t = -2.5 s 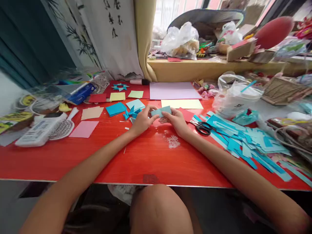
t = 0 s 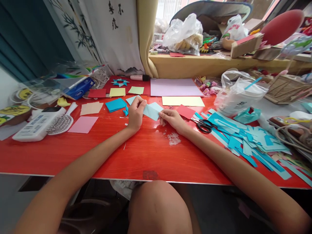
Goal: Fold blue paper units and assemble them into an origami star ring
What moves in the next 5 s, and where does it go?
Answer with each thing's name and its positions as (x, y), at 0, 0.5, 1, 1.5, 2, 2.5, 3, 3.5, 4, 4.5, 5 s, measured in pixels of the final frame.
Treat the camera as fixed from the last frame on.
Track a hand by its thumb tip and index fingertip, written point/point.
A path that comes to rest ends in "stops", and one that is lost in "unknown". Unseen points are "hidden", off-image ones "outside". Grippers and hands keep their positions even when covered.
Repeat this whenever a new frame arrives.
light blue origami paper square: (152, 112) (157, 114) (160, 109) (163, 111) (165, 115) (162, 116) (164, 119) (164, 119) (167, 117) stops
left hand: (144, 100)/(143, 106) (154, 105)/(151, 109) (157, 106)/(159, 105) (155, 108)/(153, 108) (159, 113)/(161, 113) (156, 108)/(154, 110) (160, 115)/(159, 116) (163, 117)/(161, 117) (162, 116)/(171, 109) (161, 116)/(171, 105) (161, 116)/(170, 106)
right hand: (159, 113)/(160, 120) (156, 120)/(153, 106) (163, 111)/(157, 110) (164, 111)/(161, 113) (166, 109)/(166, 112) (164, 108)/(162, 111) (164, 109)/(164, 115) (163, 109)/(163, 115) (167, 106)/(166, 110) stops

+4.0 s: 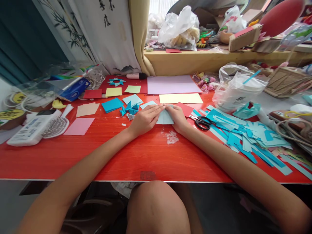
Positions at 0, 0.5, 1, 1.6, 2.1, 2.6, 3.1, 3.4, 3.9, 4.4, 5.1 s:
light blue origami paper square: (164, 116) (164, 115) (164, 115) (163, 115) (162, 117) (162, 117) (162, 118) (162, 118) (162, 117) (160, 118) (158, 120)
left hand: (159, 115)/(167, 107) (158, 115)/(167, 104) (157, 115)/(166, 104) (156, 115)/(164, 105) (157, 114)/(162, 107) (156, 115)/(157, 115) (157, 118)/(158, 119) (157, 118)/(158, 119) (157, 117)/(156, 118) (156, 108)/(155, 114) (157, 110)/(156, 114)
right hand: (164, 104)/(163, 108) (165, 103)/(164, 108) (165, 103)/(166, 108) (164, 103)/(163, 108) (162, 105)/(162, 110) (162, 106)/(162, 112) (161, 106)/(162, 113) (161, 106)/(162, 113) (160, 113)/(157, 107) (158, 114)/(155, 106) (156, 115)/(153, 106)

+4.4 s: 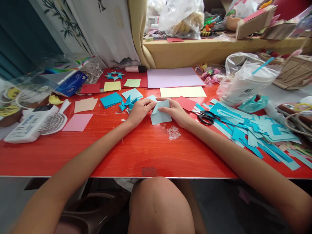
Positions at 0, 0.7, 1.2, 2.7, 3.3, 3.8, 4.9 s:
right hand: (159, 108)/(156, 100) (158, 110)/(154, 100) (156, 111)/(155, 100) (156, 111)/(154, 101) stops

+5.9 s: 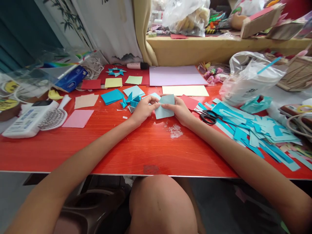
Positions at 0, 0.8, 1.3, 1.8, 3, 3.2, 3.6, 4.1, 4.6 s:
light blue origami paper square: (165, 107) (163, 107) (163, 110) (163, 111) (163, 114) (163, 114) (163, 114) (163, 114) (169, 110)
left hand: (160, 104)/(159, 102) (158, 102)/(157, 105) (158, 102)/(156, 106) (158, 102)/(155, 106) (157, 101)/(155, 107) (157, 101)/(155, 107) (158, 102)/(156, 107) (158, 101)/(155, 107) (161, 106)/(159, 110)
right hand: (162, 105)/(161, 98) (163, 101)/(161, 102) (165, 102)/(159, 99) (166, 103)/(159, 101) (161, 106)/(157, 106) (161, 103)/(158, 108) (160, 104)/(162, 111) (160, 104)/(162, 111) (166, 98)/(170, 101)

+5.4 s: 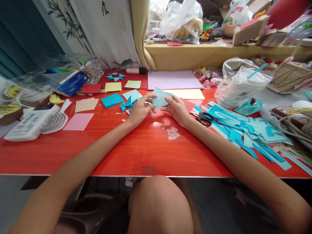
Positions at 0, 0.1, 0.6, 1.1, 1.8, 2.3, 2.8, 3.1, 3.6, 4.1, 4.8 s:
light blue origami paper square: (161, 98) (161, 98) (159, 102) (158, 102) (158, 103) (159, 102) (161, 103) (162, 100) (158, 107) (159, 109) (158, 111)
left hand: (156, 106)/(158, 98) (156, 106)/(157, 99) (156, 105)/(157, 105) (155, 105)/(155, 105) (155, 105)/(155, 104) (157, 108)/(154, 103) (161, 112)/(160, 100) (159, 108)/(154, 94) (154, 103)/(154, 102) (153, 102)/(155, 106) (154, 103)/(152, 108)
right hand: (165, 99)/(163, 95) (162, 103)/(160, 100) (160, 105)/(158, 106) (159, 106)/(158, 106) (160, 105)/(157, 106) (160, 106)/(160, 108) (160, 106)/(159, 108) (160, 104)/(159, 105) (162, 105)/(159, 104) (163, 103)/(159, 101) (164, 107)/(156, 104)

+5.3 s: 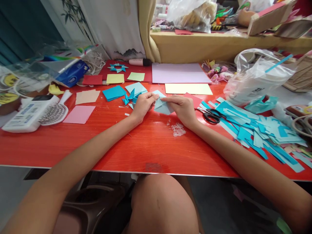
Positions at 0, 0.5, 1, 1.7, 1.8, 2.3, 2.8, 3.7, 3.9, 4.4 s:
light blue origami paper square: (164, 106) (164, 107) (164, 108) (164, 112) (165, 111) (168, 90) (163, 97) (164, 101) (164, 102) (166, 103)
left hand: (160, 95)/(154, 103) (160, 95)/(157, 103) (160, 97)/(159, 103) (162, 102)/(161, 105) (162, 102)/(160, 107) (161, 98)/(160, 101) (161, 99)/(159, 100) (159, 97)/(160, 101) (158, 99)/(162, 95) (161, 98)/(165, 95)
right hand: (171, 101)/(160, 100) (166, 101)/(160, 97) (164, 102)/(160, 104) (161, 106)/(162, 110) (161, 104)/(163, 109) (166, 99)/(165, 102) (163, 104)/(163, 107) (168, 97)/(166, 101) (168, 99)/(166, 101) (170, 98)/(166, 94)

